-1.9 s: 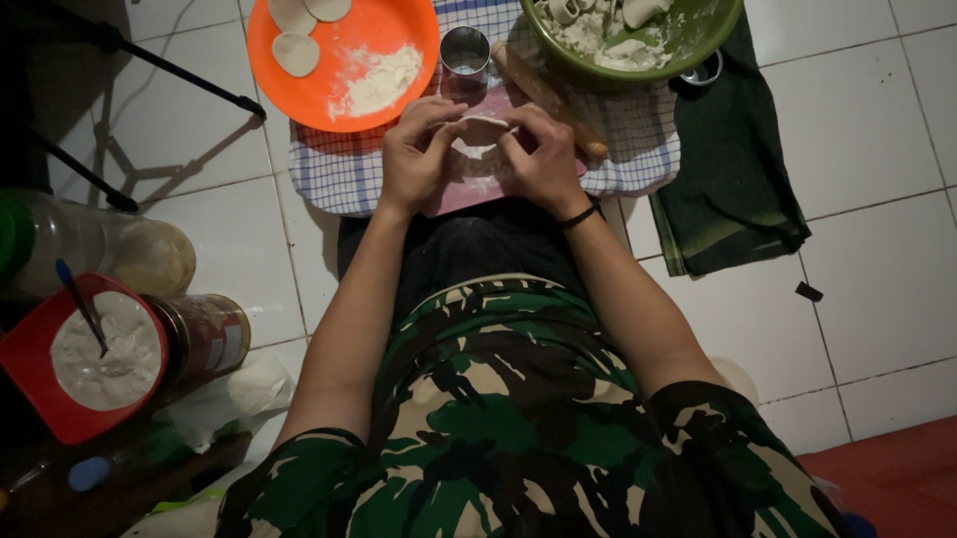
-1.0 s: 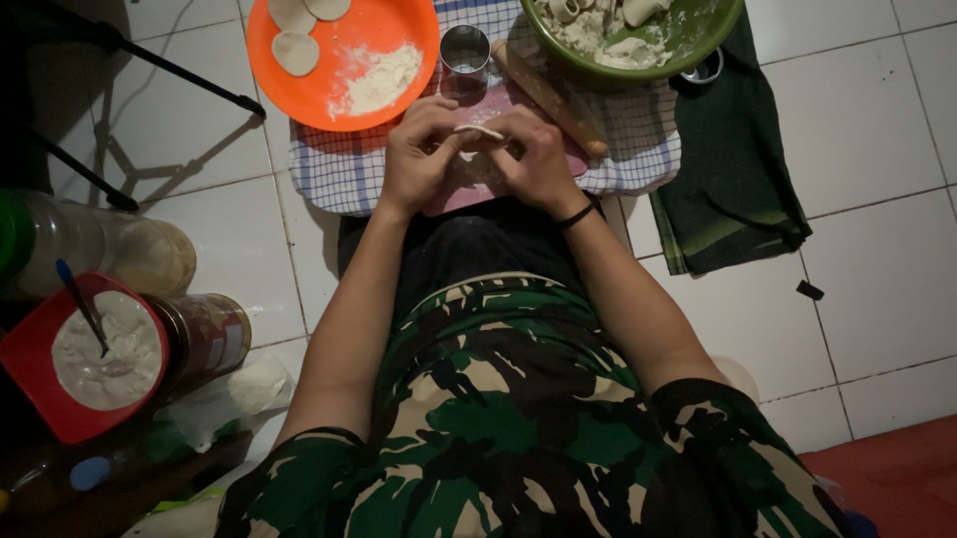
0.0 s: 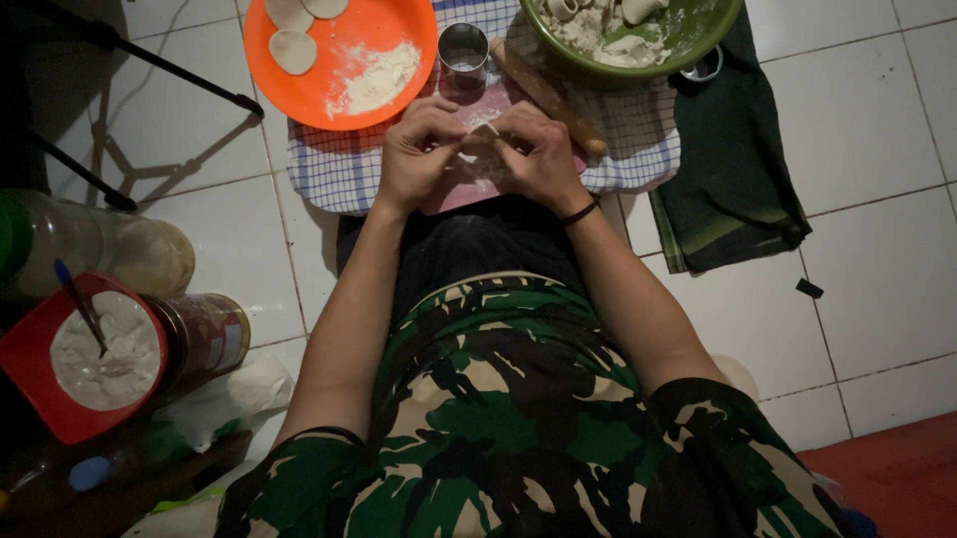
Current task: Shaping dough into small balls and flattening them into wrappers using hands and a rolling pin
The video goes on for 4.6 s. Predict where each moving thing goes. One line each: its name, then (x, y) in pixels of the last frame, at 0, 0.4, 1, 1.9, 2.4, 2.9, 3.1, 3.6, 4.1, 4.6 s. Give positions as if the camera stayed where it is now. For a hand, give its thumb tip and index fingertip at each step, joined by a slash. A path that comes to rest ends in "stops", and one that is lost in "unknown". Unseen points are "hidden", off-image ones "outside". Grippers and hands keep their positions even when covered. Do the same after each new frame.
flat round dough wrapper: (483, 130) (483, 128) (476, 125) (471, 126) (479, 127) (473, 128) (480, 126) (473, 122) (474, 121) (532, 94)
left hand: (463, 146)/(464, 135) (472, 143)/(473, 124) (468, 133)/(468, 125) (464, 131)/(457, 128) (478, 137)/(476, 120) (469, 131)/(471, 123) (471, 131)/(475, 118) (465, 121)/(464, 114) (466, 125)/(470, 118) (528, 98)/(531, 86)
right hand: (490, 144)/(484, 131) (491, 143)/(485, 130) (485, 145)/(475, 126) (482, 140)/(479, 121) (494, 141)/(489, 129) (494, 146)/(484, 129) (497, 138)/(492, 124) (496, 140)/(492, 126) (490, 133)/(492, 97) (343, 300)/(350, 260)

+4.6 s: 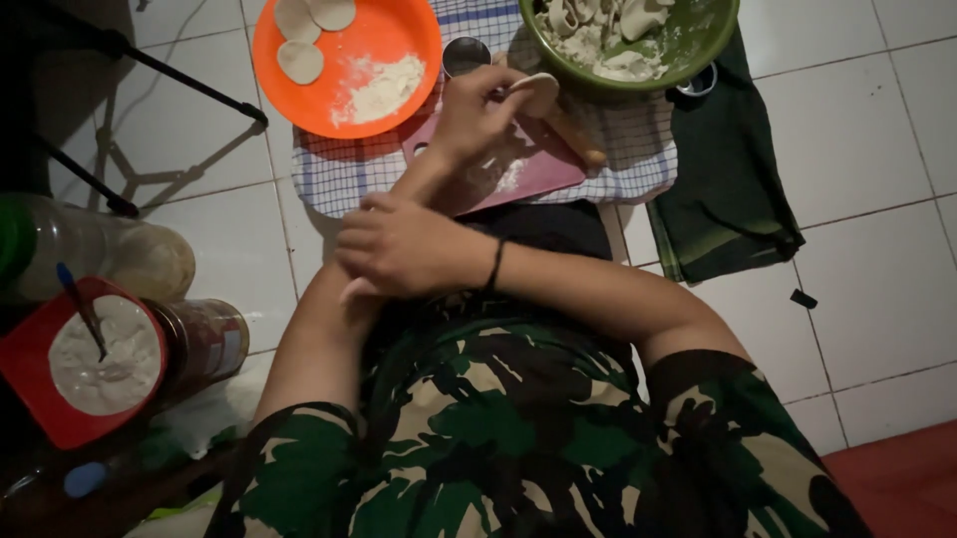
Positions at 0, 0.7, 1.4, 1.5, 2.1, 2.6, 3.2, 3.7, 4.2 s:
flat round dough wrapper: (534, 94) (497, 112) (475, 129) (475, 130) (469, 126) (465, 130) (476, 125) stops
left hand: (530, 98)/(533, 86) (478, 133)/(479, 107) (477, 129)/(476, 122) (478, 134)/(477, 117) (462, 131)/(463, 123) (461, 137)/(462, 126) (466, 126)/(465, 117) (468, 125)/(466, 120) (471, 138)/(473, 106)
right hand: (343, 295)/(351, 256) (398, 184)/(398, 177) (480, 142)/(483, 132) (487, 143)/(483, 134) (488, 145)/(482, 135) (488, 142)/(484, 127) (487, 135)/(488, 130) (491, 138)/(482, 124) (485, 142)/(478, 126)

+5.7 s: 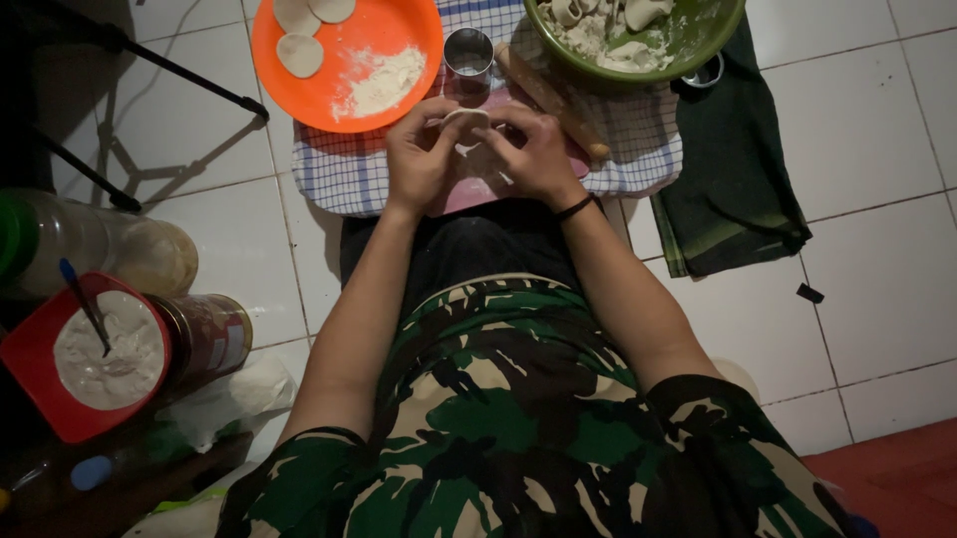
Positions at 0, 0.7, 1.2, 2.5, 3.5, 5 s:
flat round dough wrapper: (467, 123) (478, 131) (474, 125) (486, 124) (490, 125) (479, 128)
left hand: (467, 117)/(463, 104) (472, 128)/(468, 122) (473, 129)/(467, 124) (488, 145)/(483, 127) (478, 141)/(480, 122) (466, 134)/(466, 125)
right hand: (477, 135)/(475, 124) (469, 141)/(466, 125) (482, 133)/(481, 122) (494, 121)/(490, 115) stops

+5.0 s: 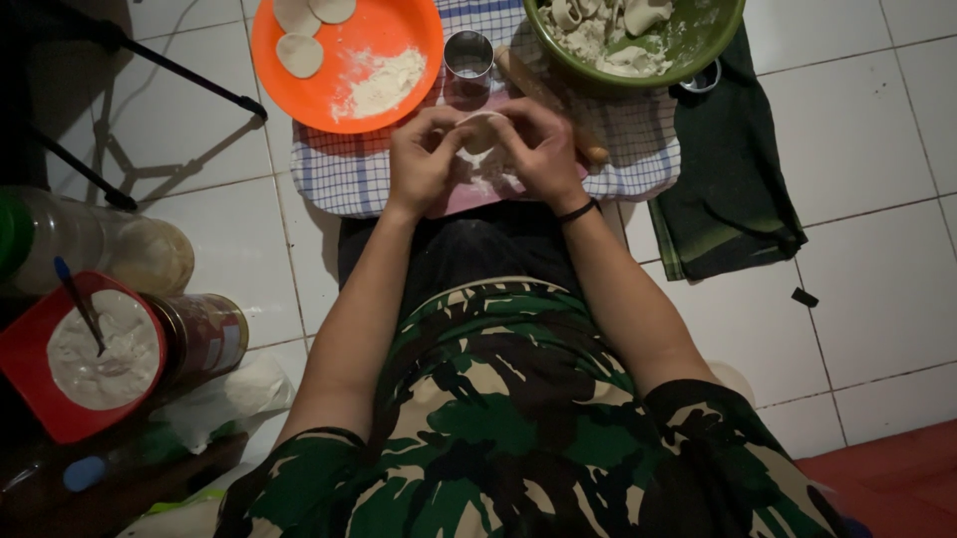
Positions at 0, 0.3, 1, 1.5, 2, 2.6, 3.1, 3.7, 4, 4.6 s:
left hand: (467, 133)/(467, 123) (463, 126)/(459, 120) (465, 128)/(461, 114) (460, 127)/(458, 120) (468, 126)/(467, 118) (471, 131)/(468, 104) (472, 124)/(472, 117) (472, 124)/(472, 119) (472, 127)/(472, 128) (466, 123)/(466, 121)
right hand: (494, 126)/(491, 114) (485, 137)/(482, 114) (483, 141)/(480, 114) (479, 135)/(482, 109) (479, 145)/(479, 129) (485, 137)/(486, 126) stops

